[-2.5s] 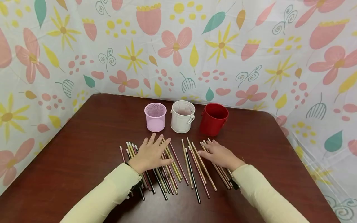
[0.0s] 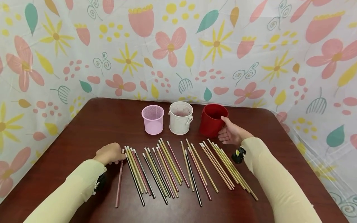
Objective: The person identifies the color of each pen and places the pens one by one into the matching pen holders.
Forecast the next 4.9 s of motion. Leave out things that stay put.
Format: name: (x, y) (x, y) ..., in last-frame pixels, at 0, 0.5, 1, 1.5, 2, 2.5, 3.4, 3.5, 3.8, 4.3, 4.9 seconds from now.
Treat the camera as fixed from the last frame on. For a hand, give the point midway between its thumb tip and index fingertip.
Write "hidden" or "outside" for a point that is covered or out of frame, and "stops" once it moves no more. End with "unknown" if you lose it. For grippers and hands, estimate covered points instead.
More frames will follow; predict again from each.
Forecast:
pink pencil with white eraser: (120, 178) (113, 157) (124, 111) (140, 95) (149, 105) (152, 110) (146, 116) (145, 116) (143, 116) stops
left hand: (127, 160) (132, 146) (127, 103) (140, 85) (153, 94) (156, 102) (151, 104) (147, 105) (142, 107) (137, 125) (136, 151)

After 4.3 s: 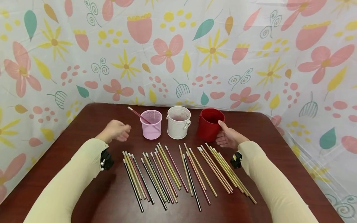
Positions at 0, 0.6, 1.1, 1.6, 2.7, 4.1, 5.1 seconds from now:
pink pencil with white eraser: (139, 178) (139, 178) (143, 177) (140, 179) (135, 124) (144, 105) (150, 111)
left hand: (136, 129) (135, 155) (140, 158) (141, 156) (136, 112) (146, 94) (152, 102)

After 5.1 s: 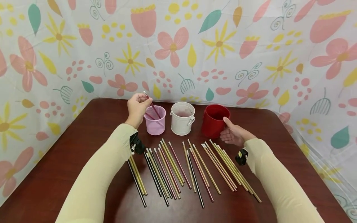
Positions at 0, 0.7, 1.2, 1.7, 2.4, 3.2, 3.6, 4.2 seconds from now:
pink pencil with white eraser: (153, 108) (153, 113) (151, 114) (148, 117) stops
left hand: (156, 98) (157, 108) (154, 109) (150, 111) (149, 115) (163, 154) (163, 156) (166, 156)

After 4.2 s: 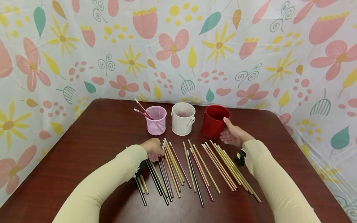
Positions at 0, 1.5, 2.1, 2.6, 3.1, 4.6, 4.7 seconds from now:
pink pencil with white eraser: (166, 174) (152, 112) (145, 88) (151, 101) (152, 108) hidden hidden
left hand: (166, 156) (154, 102) (147, 77) (153, 93) (156, 102) (152, 120) (151, 126)

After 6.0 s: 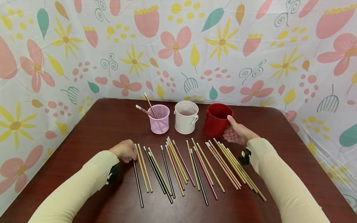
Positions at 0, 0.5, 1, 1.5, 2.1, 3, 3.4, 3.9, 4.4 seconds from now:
black pencil with white eraser: (137, 180) (127, 167) (136, 147) (140, 107) (151, 97) (180, 100) (180, 105) (179, 109) (179, 111)
left hand: (141, 159) (145, 144) (152, 130) (140, 97) (152, 85) (181, 88) (183, 96) (184, 104) (183, 109)

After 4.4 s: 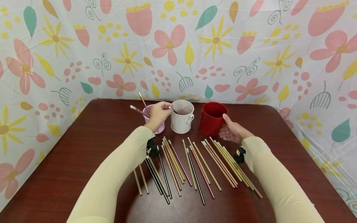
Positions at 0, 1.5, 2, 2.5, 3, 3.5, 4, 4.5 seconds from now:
black pencil with white eraser: (153, 173) (153, 173) (153, 173) (149, 173) (149, 147) (152, 122) (159, 97) (170, 95)
left hand: (178, 109) (149, 161) (150, 161) (152, 159) (155, 140) (158, 121) (164, 96) (176, 95)

